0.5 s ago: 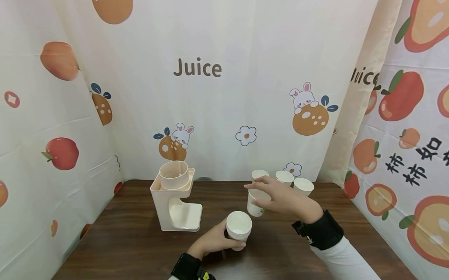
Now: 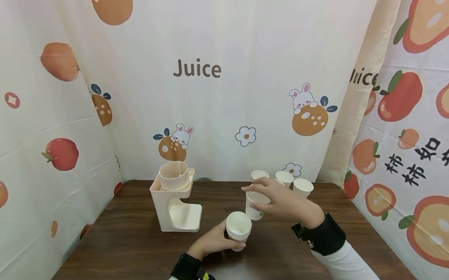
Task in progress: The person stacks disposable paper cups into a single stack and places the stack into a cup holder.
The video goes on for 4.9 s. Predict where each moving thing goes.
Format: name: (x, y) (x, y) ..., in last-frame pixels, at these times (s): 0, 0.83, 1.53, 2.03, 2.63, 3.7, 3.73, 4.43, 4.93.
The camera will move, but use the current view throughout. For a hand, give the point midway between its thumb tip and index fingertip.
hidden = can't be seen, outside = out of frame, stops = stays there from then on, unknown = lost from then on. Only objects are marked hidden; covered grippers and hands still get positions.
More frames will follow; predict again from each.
white paper cup with green logo: (255, 205) (243, 215) (239, 223) (237, 228) hidden (239, 224) stops
right hand: (247, 200) (235, 210) (230, 221) (229, 228) unknown

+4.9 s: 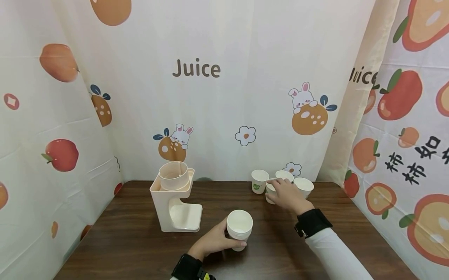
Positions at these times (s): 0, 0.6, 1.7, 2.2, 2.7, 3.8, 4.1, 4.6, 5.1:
white paper cup with green logo: (271, 192) (271, 192) (273, 199) (273, 205) (272, 207) (267, 206) (267, 206) (266, 204) (261, 206)
right hand: (268, 189) (268, 185) (269, 191) (266, 200) (265, 204) (261, 201) (261, 199) (258, 198) (253, 201)

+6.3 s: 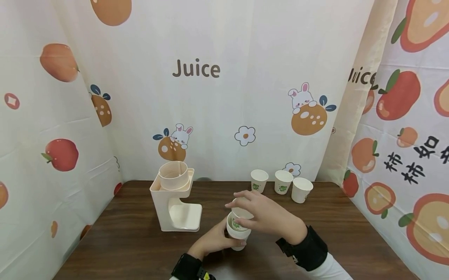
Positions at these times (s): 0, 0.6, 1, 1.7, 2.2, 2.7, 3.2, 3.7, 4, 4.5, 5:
right hand: (232, 216) (228, 227) (228, 230) (234, 227) (254, 220) (273, 213) (284, 205) (294, 191) (297, 188) (296, 183) (296, 183)

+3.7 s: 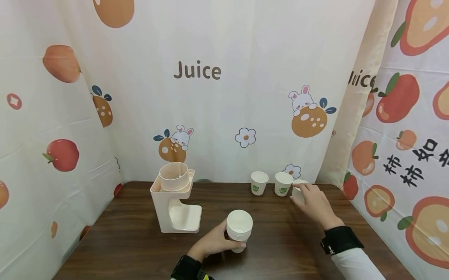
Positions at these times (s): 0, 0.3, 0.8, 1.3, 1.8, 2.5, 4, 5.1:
white paper cup with green logo: (298, 191) (298, 192) (298, 192) (297, 193) (297, 194) (297, 195) (277, 202) (260, 206)
right hand: (294, 193) (297, 189) (296, 185) (296, 185) (296, 185) (294, 185) (271, 197) (252, 200)

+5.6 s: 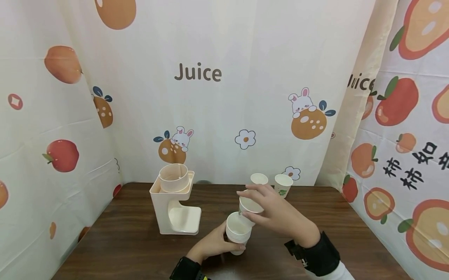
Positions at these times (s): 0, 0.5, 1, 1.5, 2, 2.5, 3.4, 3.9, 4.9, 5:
white paper cup with green logo: (249, 211) (242, 216) (239, 220) (238, 225) (238, 227) (237, 228) (239, 224) stops
right hand: (242, 207) (232, 212) (230, 219) (230, 224) (230, 227) (230, 227) (246, 209) (251, 196) (254, 179) (254, 179)

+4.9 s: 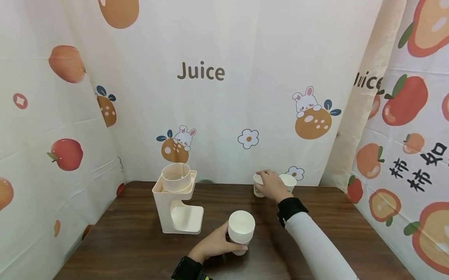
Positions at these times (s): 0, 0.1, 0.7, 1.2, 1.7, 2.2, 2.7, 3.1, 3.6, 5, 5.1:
white paper cup with green logo: (259, 186) (259, 185) (259, 186) (260, 188) (260, 190) (261, 193) (260, 196) (261, 200) (256, 201) stops
right hand: (257, 179) (257, 179) (255, 179) (256, 181) (254, 185) (253, 187) (254, 189) (255, 193) (250, 194) (248, 202) (247, 204)

